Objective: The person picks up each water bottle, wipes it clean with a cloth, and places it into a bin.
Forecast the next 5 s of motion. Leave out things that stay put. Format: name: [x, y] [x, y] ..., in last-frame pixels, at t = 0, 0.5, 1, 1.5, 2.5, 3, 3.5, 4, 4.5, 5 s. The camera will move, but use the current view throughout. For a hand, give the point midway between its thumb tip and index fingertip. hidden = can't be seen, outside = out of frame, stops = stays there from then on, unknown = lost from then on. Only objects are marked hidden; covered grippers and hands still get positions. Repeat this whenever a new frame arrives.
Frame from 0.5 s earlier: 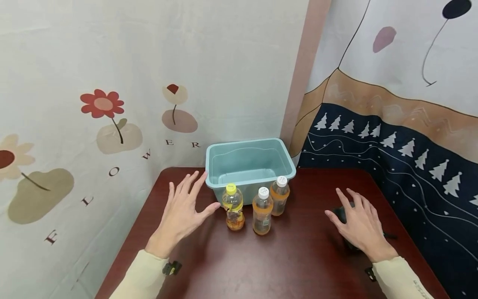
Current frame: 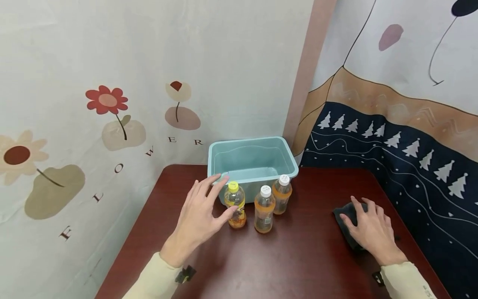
white-capped bottle with orange label: [264, 211] [264, 211] [264, 211] [264, 211] [265, 213] [264, 217] [262, 220] stops
dark grey cloth: [351, 223] [351, 223] [347, 221] [345, 219] [330, 213] [314, 221] [293, 224] [276, 225] [281, 233] [280, 244]
left hand: [226, 193] [245, 198] [259, 199] [263, 194] [263, 195] [261, 201] [259, 206] [259, 208] stops
right hand: [341, 208] [344, 210] [349, 214] [346, 212] [327, 209] [303, 216] [279, 212] [266, 212] [267, 221] [268, 228]

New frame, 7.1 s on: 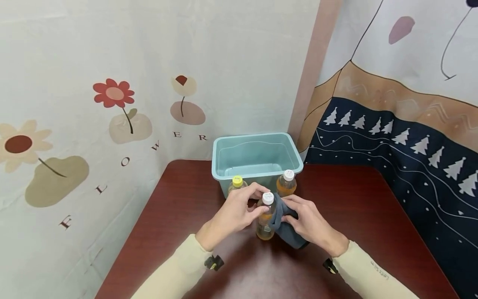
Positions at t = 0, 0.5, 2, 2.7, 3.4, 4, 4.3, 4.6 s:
dark grey cloth: [285, 223] [284, 234] [287, 221] [281, 220] [286, 231] [286, 240] [286, 238] [286, 229]
right hand: [271, 212] [270, 221] [271, 208] [266, 210] [270, 219] [270, 230] [270, 226] [269, 217]

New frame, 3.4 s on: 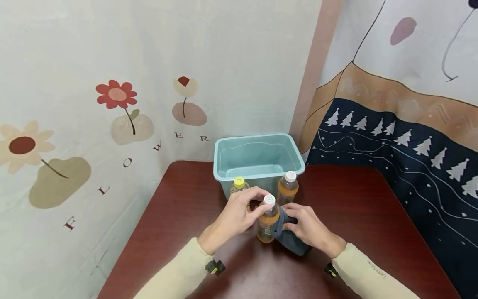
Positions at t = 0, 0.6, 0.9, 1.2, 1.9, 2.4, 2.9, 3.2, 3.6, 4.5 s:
dark grey cloth: [288, 233] [288, 241] [288, 240] [288, 230] [286, 220] [293, 222] [293, 222] [288, 220] [284, 220] [286, 234]
right hand: [271, 220] [272, 231] [272, 227] [271, 218] [271, 210] [279, 211] [278, 212] [273, 209] [267, 209] [272, 223]

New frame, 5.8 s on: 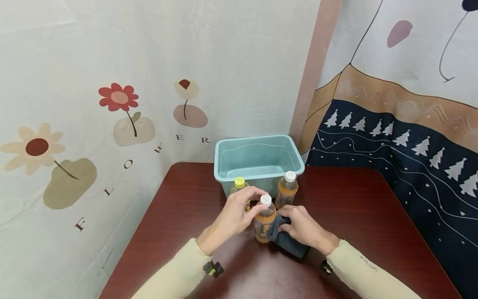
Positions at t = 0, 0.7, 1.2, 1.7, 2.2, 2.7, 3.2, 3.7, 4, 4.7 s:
dark grey cloth: [286, 237] [283, 219] [280, 221] [284, 226] [285, 240] [285, 241] [285, 233] [286, 222] [283, 218] [278, 220]
right hand: [269, 223] [267, 209] [263, 211] [268, 215] [270, 234] [270, 233] [269, 221] [268, 209] [267, 209] [263, 213]

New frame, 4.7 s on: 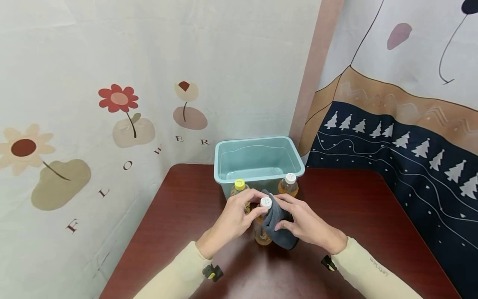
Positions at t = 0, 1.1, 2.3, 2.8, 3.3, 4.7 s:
dark grey cloth: [279, 222] [284, 242] [285, 223] [286, 223] [288, 222] [282, 245]
right hand: [263, 215] [272, 232] [270, 212] [272, 212] [276, 208] [266, 232]

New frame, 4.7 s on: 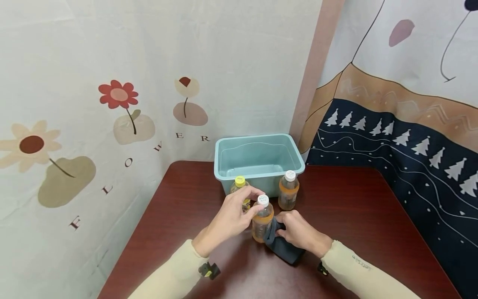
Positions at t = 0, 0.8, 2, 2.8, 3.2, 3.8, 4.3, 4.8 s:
dark grey cloth: [282, 242] [283, 234] [283, 225] [281, 239] [282, 238] [283, 222] [280, 217] [281, 218]
right hand: [266, 229] [267, 220] [269, 214] [270, 230] [269, 224] [269, 210] stops

